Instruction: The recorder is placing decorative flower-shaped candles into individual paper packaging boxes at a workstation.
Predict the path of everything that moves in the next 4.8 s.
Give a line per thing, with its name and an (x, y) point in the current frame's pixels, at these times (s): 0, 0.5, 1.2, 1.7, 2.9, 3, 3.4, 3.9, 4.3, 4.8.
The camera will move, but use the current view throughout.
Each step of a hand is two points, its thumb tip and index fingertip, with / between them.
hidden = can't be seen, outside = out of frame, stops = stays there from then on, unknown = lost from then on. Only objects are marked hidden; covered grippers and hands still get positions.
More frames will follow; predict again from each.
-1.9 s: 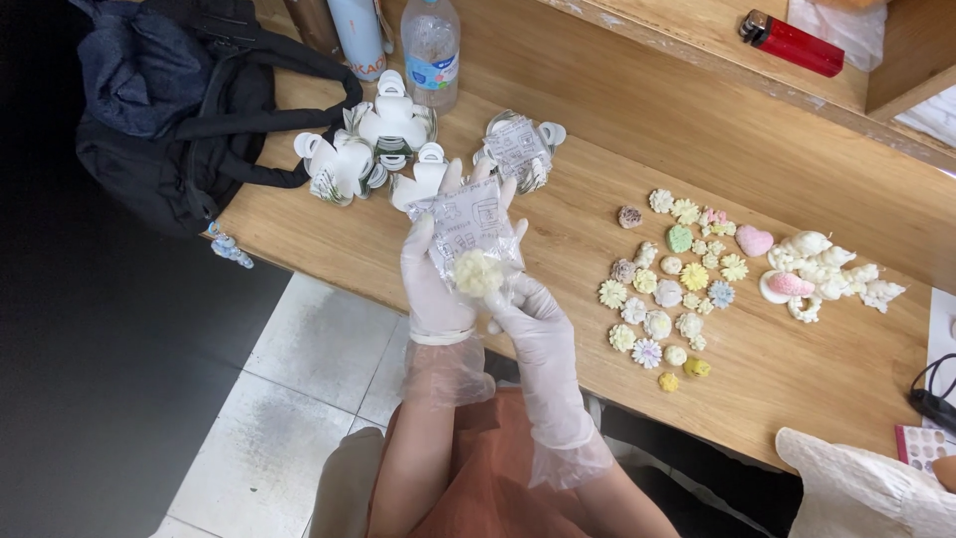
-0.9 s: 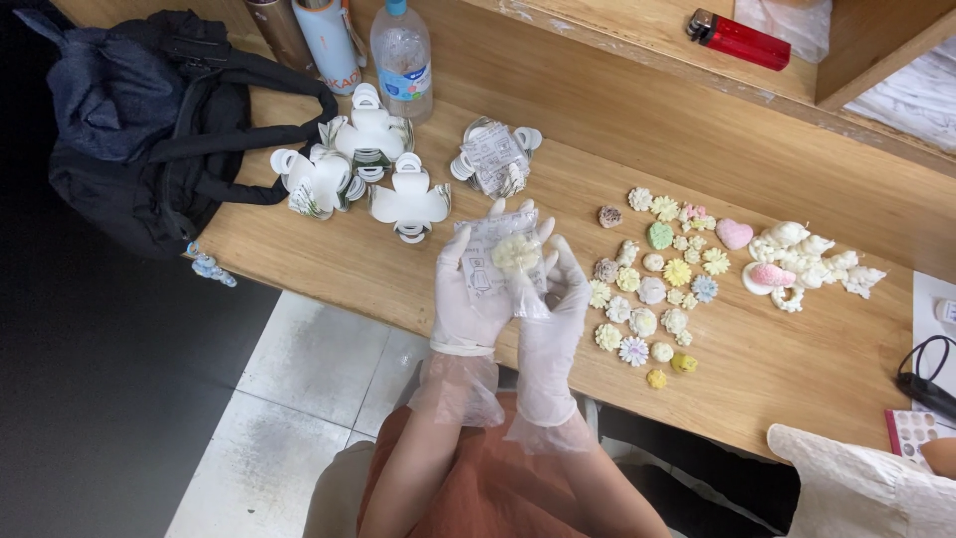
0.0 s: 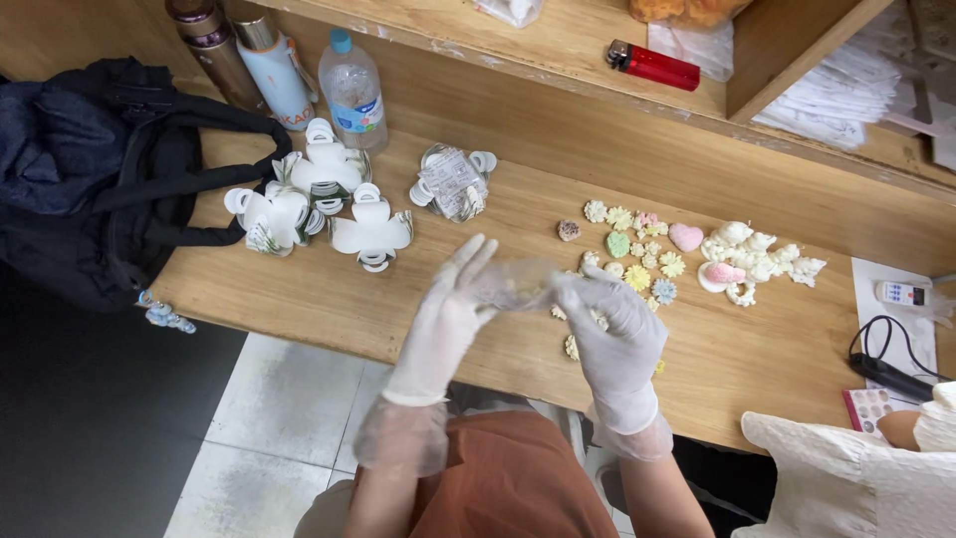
cream flower candle in a printed plastic bag: (515, 284) (524, 311) (512, 341) (513, 308) (507, 270) (525, 252) (492, 269) (497, 290) (514, 307) (510, 309)
left hand: (443, 264)/(486, 238) (494, 290)/(499, 232) (481, 307)/(496, 290) (494, 301)/(495, 281) unknown
right hand: (560, 289)/(565, 288) (559, 291)/(552, 280) (561, 306)/(553, 295) (589, 305)/(585, 296) (522, 292)/(549, 284) (540, 273)/(569, 271) (514, 319)/(509, 298) (583, 283)/(578, 267) (541, 266)/(539, 284) (533, 273)/(534, 287)

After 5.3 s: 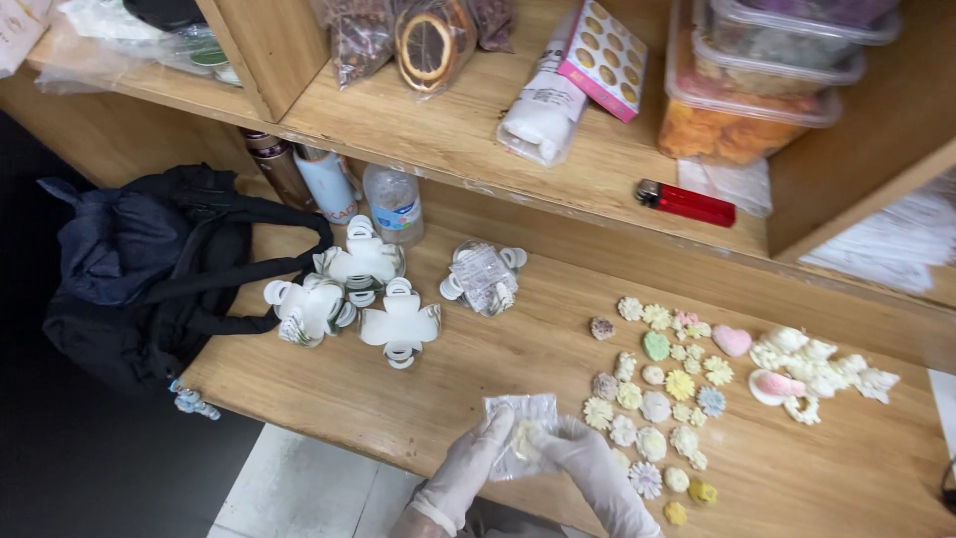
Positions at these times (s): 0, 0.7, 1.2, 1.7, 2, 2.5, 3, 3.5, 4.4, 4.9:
white folding paper box with green leaf print: (400, 323) (400, 323) (389, 307) (392, 318) (392, 326) (395, 317) (398, 316) (398, 315) (399, 313) (403, 307)
left hand: (501, 412)/(514, 411) (389, 335)/(384, 307) (385, 349)/(379, 334) (379, 356)/(381, 336) (379, 359)/(380, 336) (386, 363)/(386, 345) (380, 347)/(390, 338) (383, 351)/(390, 342) (387, 345)/(396, 342) (397, 344)/(394, 342)

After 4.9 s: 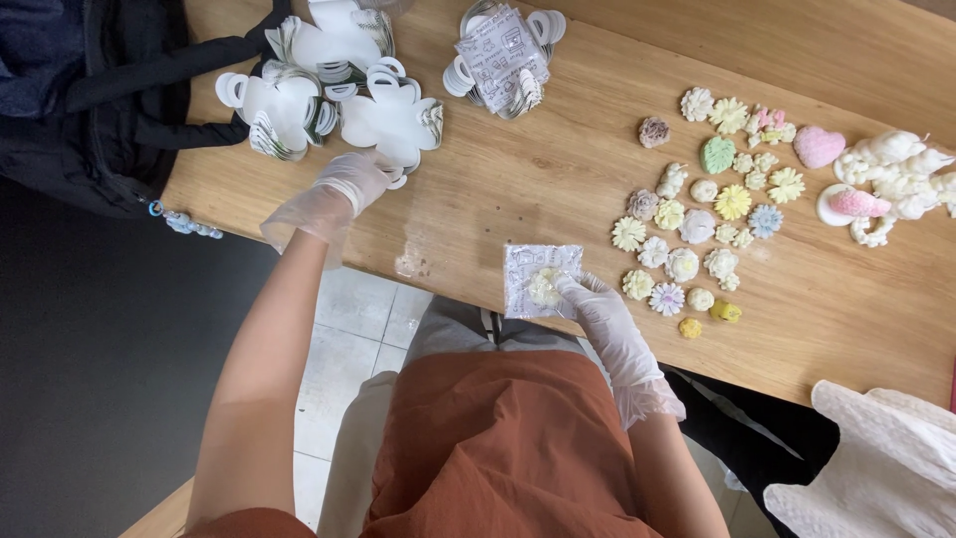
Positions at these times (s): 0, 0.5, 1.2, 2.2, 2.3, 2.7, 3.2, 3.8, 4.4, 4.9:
cream flower candle in a printed plastic bag: (541, 281) (541, 283) (572, 250) (535, 270) (533, 259) (487, 251) (489, 251) (494, 265) (476, 253) (478, 252)
white folding paper box with green leaf print: (390, 121) (392, 121) (488, 230) (484, 234) (484, 234) (484, 234) (484, 234) (456, 291) (452, 274) (455, 271)
left hand: (393, 170)/(390, 167) (388, 157)/(393, 158) (448, 281)/(474, 248) (492, 330)/(450, 320) (496, 349)/(443, 351) (470, 334)/(444, 336) (455, 311)/(449, 312) (470, 292)/(441, 258) (480, 297)/(460, 252) (475, 296)/(447, 254)
right hand: (562, 284)/(555, 276) (561, 280)/(549, 274) (596, 256)/(581, 239) (558, 263)/(547, 256) (560, 255)/(552, 250) (501, 247)/(499, 237) (508, 243)/(501, 237) (503, 265)/(508, 252) (499, 250)/(500, 221) (503, 259)/(506, 246)

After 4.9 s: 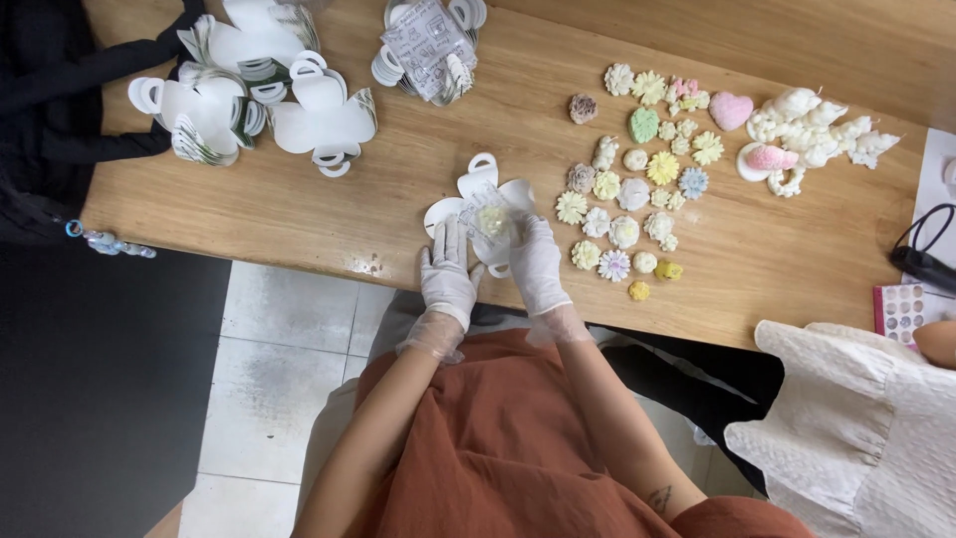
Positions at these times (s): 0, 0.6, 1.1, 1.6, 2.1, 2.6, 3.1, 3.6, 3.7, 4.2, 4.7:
white folding paper box with green leaf print: (481, 212) (492, 209) (483, 209) (478, 209) (473, 210) (490, 209) (495, 173) (478, 193) (474, 195) (465, 194) (451, 186)
left hand: (485, 265)/(458, 221) (487, 269)/(490, 227) (483, 277)/(496, 234) (488, 274)/(492, 229) (491, 273)/(488, 227) (475, 175)/(438, 146) (444, 203)/(431, 195) (445, 207)/(427, 213) (445, 204)/(428, 208) (447, 221)/(442, 190) (477, 230)/(466, 183)
right hand: (514, 227)/(519, 215) (522, 228)/(519, 220) (512, 231)/(504, 214) (514, 230)/(518, 214) (510, 235)/(515, 222) (501, 264)/(508, 271) (543, 206)/(543, 211) (500, 211)/(516, 216) (497, 213)/(517, 217) (488, 216)/(509, 205) (475, 215)/(478, 190)

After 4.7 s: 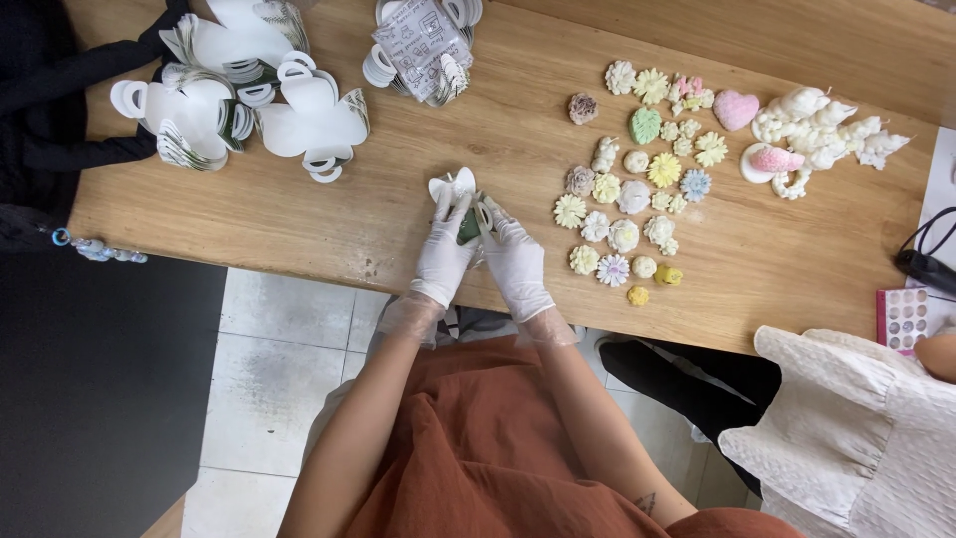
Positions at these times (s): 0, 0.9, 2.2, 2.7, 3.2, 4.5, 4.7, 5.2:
white folding paper box with green leaf print: (466, 214) (461, 228) (491, 225) (501, 224) (498, 222) (451, 228) (449, 232) (452, 246)
left hand: (483, 239)/(471, 191) (481, 248)/(440, 194) (489, 227)/(478, 198) (499, 223)/(494, 209) (494, 214)/(491, 207) (422, 241)/(409, 242) (430, 254)/(423, 262) (438, 271)/(438, 248)
right hand: (481, 226)/(484, 199) (485, 239)/(475, 208) (497, 226)/(497, 202) (514, 220)/(506, 200) (509, 219)/(511, 192) (474, 238)/(479, 198) (470, 247)/(453, 203) (458, 262)/(461, 221)

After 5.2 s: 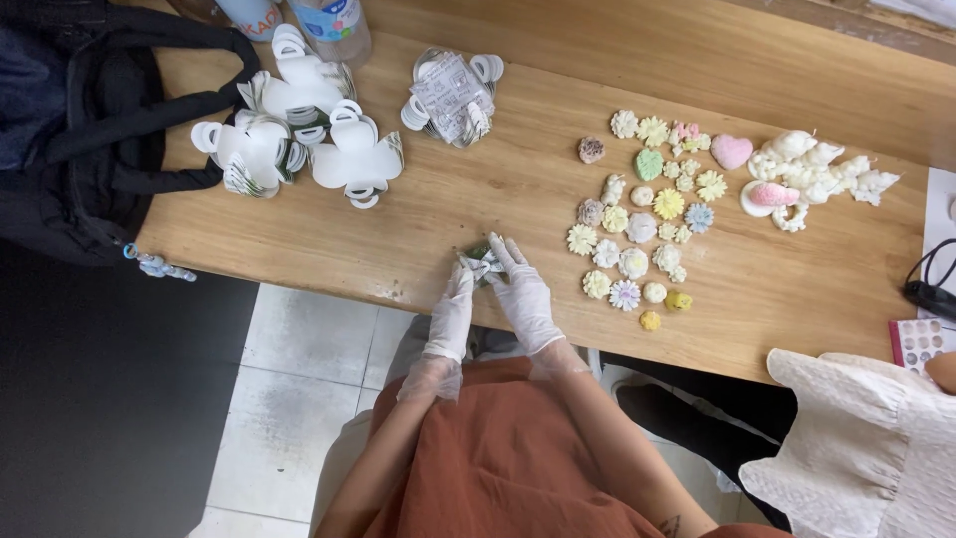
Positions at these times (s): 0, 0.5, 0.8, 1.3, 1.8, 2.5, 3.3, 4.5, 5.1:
white folding paper box with green leaf print: (481, 262) (483, 251) (488, 250) (500, 238) (493, 237) (492, 244) (491, 251) (583, 105) hidden
left hand: (466, 287)/(466, 265) (483, 272)/(470, 244) (490, 269)/(475, 240) (503, 245)/(490, 207) (499, 252)/(474, 210) (496, 253)/(475, 215) (492, 263)/(452, 232) (441, 270)/(452, 268) (469, 258)/(464, 252)
right hand: (488, 276)/(492, 235) (503, 256)/(505, 236) (505, 244)/(511, 231) (517, 233)/(521, 223) (508, 241)/(514, 226) (507, 237)/(509, 244) (514, 247)/(520, 232) (593, 97)/(598, 87) (532, 67)/(544, 21)

